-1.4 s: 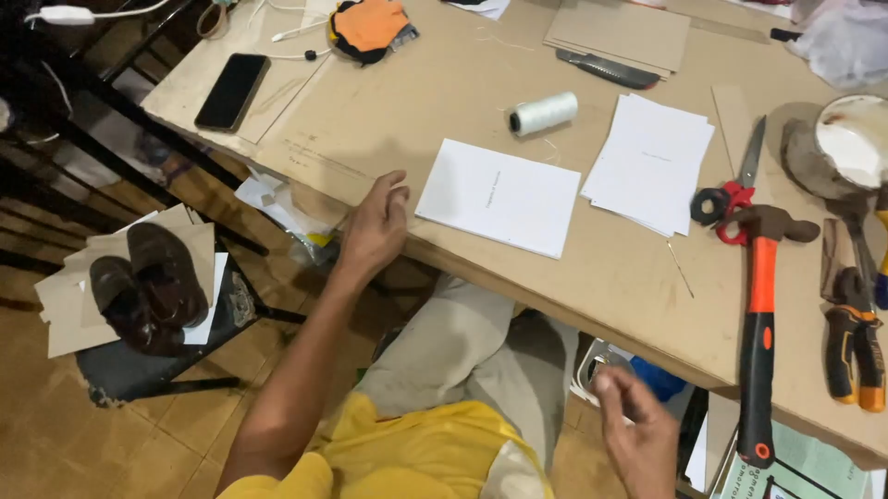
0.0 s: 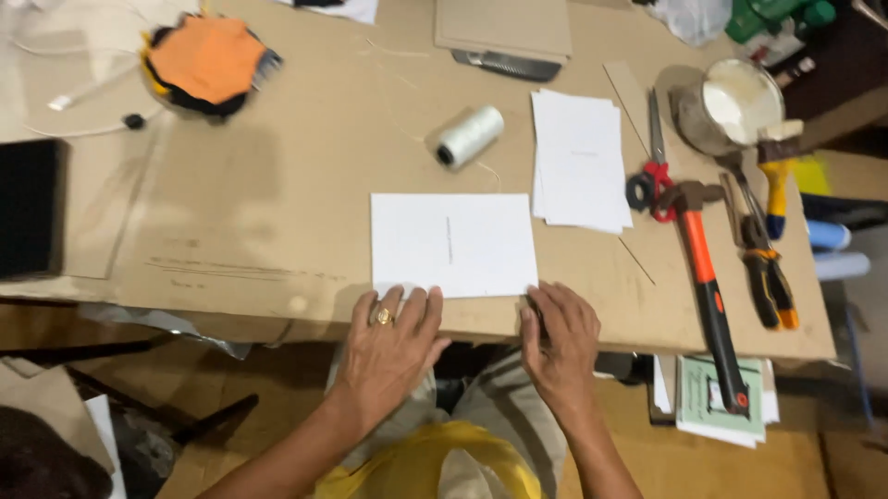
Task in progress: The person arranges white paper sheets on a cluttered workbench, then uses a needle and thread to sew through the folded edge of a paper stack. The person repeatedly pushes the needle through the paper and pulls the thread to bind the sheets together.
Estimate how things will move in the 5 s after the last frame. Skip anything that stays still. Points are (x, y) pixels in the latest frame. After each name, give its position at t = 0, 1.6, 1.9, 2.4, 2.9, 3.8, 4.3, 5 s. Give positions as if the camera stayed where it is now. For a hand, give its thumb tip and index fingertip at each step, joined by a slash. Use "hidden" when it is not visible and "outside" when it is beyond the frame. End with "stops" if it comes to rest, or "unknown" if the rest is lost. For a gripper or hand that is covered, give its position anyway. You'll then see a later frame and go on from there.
thick white paper stack with printed title: (452, 245) (36, 321) (48, 350) (64, 389) (55, 218) (229, 192) stops
thinner white paper stack with punched holes: (580, 159) (580, 159) (580, 159) (580, 159) (580, 159) (580, 159) (582, 147) (614, 227)
spool of white thread: (469, 137) (469, 137) (469, 137) (402, 34) outside stops
left hand: (447, 338)/(435, 290) outside unknown
right hand: (525, 312)/(529, 292) (369, 402)/(343, 360) (455, 216)/(446, 188) (419, 62)/(397, 10) (330, 415)/(291, 389) (607, 200)/(628, 184) (600, 206)/(622, 187) (620, 225)/(662, 184)

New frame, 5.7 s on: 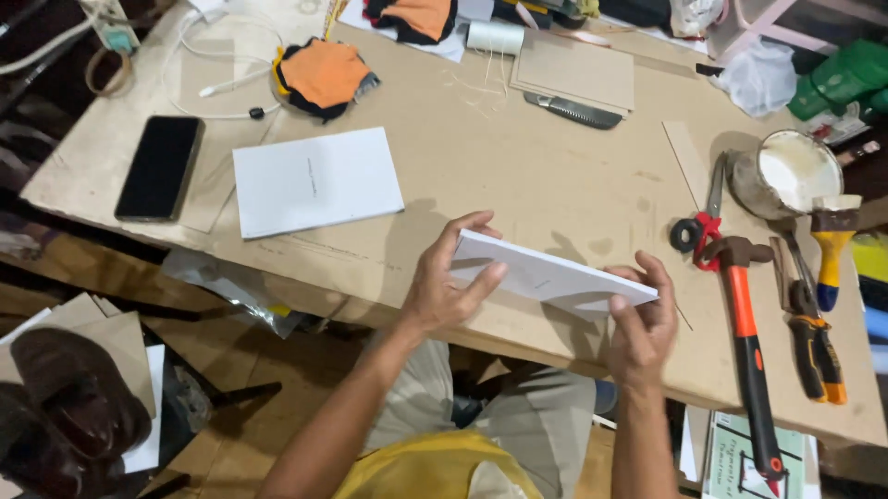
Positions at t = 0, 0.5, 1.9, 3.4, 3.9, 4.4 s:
thinner white paper stack with punched holes: (551, 277) (551, 270) (513, 284) stops
spool of white thread: (495, 37) (495, 37) hidden (542, 29) (577, 59) (656, 125)
left hand: (499, 267)/(491, 220) (474, 256)/(470, 241) (503, 253)/(525, 233) (517, 51)/(537, 18) unknown
right hand: (608, 294)/(636, 256) (588, 298)/(590, 292) (691, 330)/(692, 316) (695, 328)/(690, 325) (716, 209)/(700, 188) (720, 337)/(692, 306)

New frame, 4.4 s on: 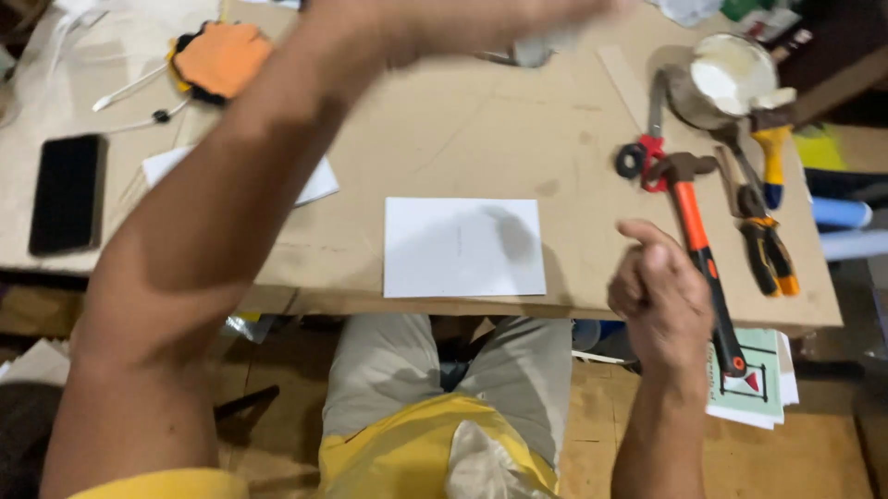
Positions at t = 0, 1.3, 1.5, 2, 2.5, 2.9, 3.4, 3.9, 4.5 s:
spool of white thread: (538, 46) (580, 323) (582, 336) stops
long sewing needle: hidden hidden hidden hidden (516, 376) (531, 404) (514, 370) (527, 371) (554, 349)
left hand: (654, 22)/(648, 9) (623, 362)/(618, 336) (596, 370)/(600, 371) (573, 385)/(584, 366) (474, 386)/(504, 382) (516, 403)/(525, 406) (496, 379)/(506, 378) (515, 376)/(522, 375) (541, 363)/(547, 363)
right hand: (648, 252)/(623, 227) (617, 446)/(612, 476) (619, 399)/(611, 423) (561, 378)/(553, 384) (526, 382)/(523, 386) (568, 348)/(564, 377) (601, 351)/(592, 370) (604, 345)/(592, 367) (596, 351)/(575, 356)

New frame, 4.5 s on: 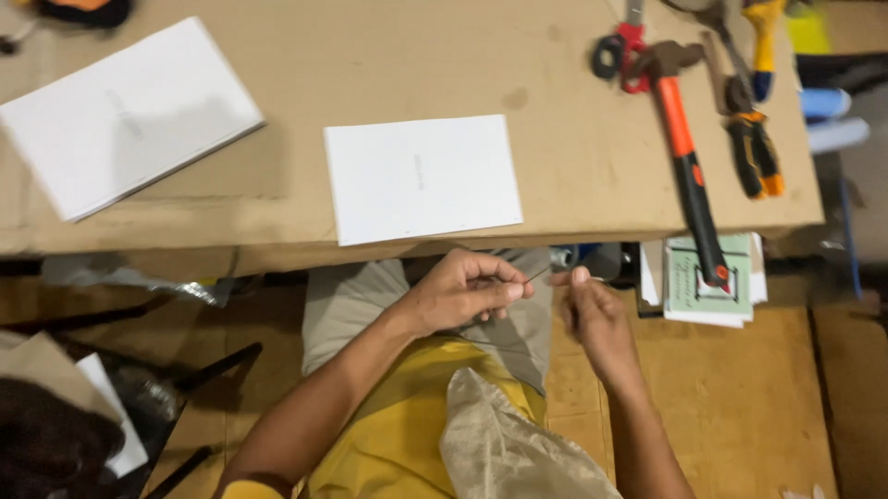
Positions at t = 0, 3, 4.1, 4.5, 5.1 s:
long sewing needle: (536, 276) (459, 255) (452, 254) stops
left hand: (522, 293)/(528, 291) (448, 273)/(451, 265) stops
right hand: (578, 272)/(557, 279) (494, 269)/(496, 263) (460, 263)/(462, 252) stops

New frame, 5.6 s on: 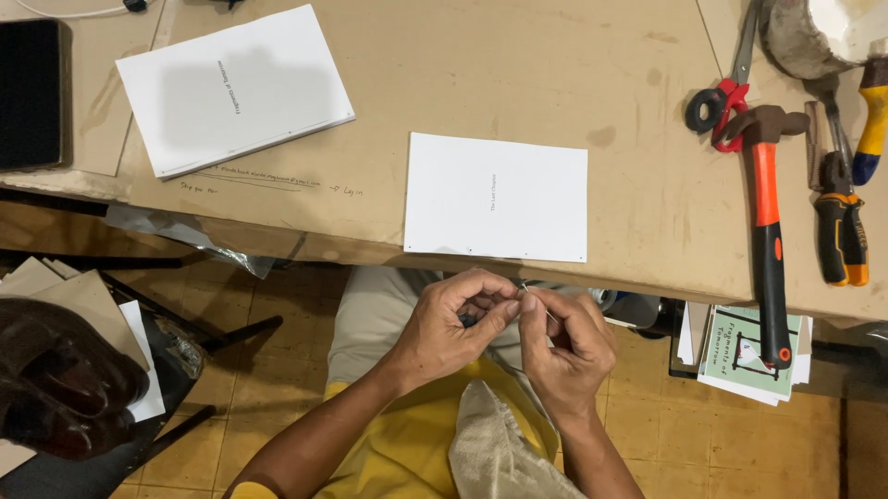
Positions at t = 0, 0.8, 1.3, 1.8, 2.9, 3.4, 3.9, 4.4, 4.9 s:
long sewing needle: (522, 287) (520, 287) (518, 289) (517, 291) (513, 290) (506, 309) (501, 306) (485, 239) (469, 244)
left hand: (518, 309)/(519, 301) (517, 309)/(518, 302) (513, 310)/(515, 301) (510, 308)/(513, 301) (506, 310)/(507, 300) (487, 325)/(496, 325) (478, 311)/(489, 298) (422, 256)/(423, 245) (414, 252)/(420, 245)
right hand: (527, 299)/(529, 290) (523, 299)/(525, 291) (524, 300)/(524, 292) (522, 300)/(521, 297) (522, 301)/(522, 293) (521, 306)/(516, 298) (523, 306)/(516, 301) (518, 222)/(511, 218) (487, 233)/(479, 228)

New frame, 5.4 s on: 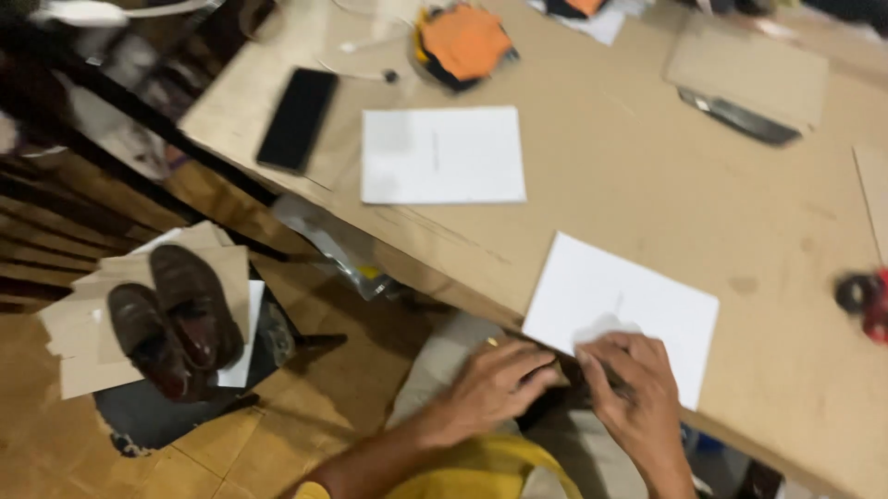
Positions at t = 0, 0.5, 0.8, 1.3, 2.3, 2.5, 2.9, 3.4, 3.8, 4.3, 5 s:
thinner white paper stack with punched holes: (622, 313) (622, 313) (622, 313) (619, 310) (649, 301) (653, 304) (653, 305) (650, 304) (654, 298) (652, 300) (645, 302)
long sewing needle: hidden hidden hidden hidden hidden (598, 383) (595, 358) (589, 366) (585, 363) (577, 375) hidden
left hand: (548, 364)/(551, 364) (531, 364)/(537, 366) (524, 389)/(510, 402) (516, 320)/(536, 323) (580, 335)/(579, 330) (592, 342)/(586, 334) (593, 345)/(589, 337) (583, 350)/(589, 342) (583, 340)/(590, 335) (581, 333)/(591, 336) (576, 347)/(572, 347)
right hand: (584, 355)/(582, 345) (607, 356)/(607, 338) (562, 420)/(550, 380) (655, 427)/(639, 411) (613, 431)/(605, 410) (595, 413)/(578, 394) (593, 392)/(581, 371) (582, 388)/(561, 384) (583, 380)/(561, 378) (576, 400)/(590, 365) (617, 357)/(612, 352)

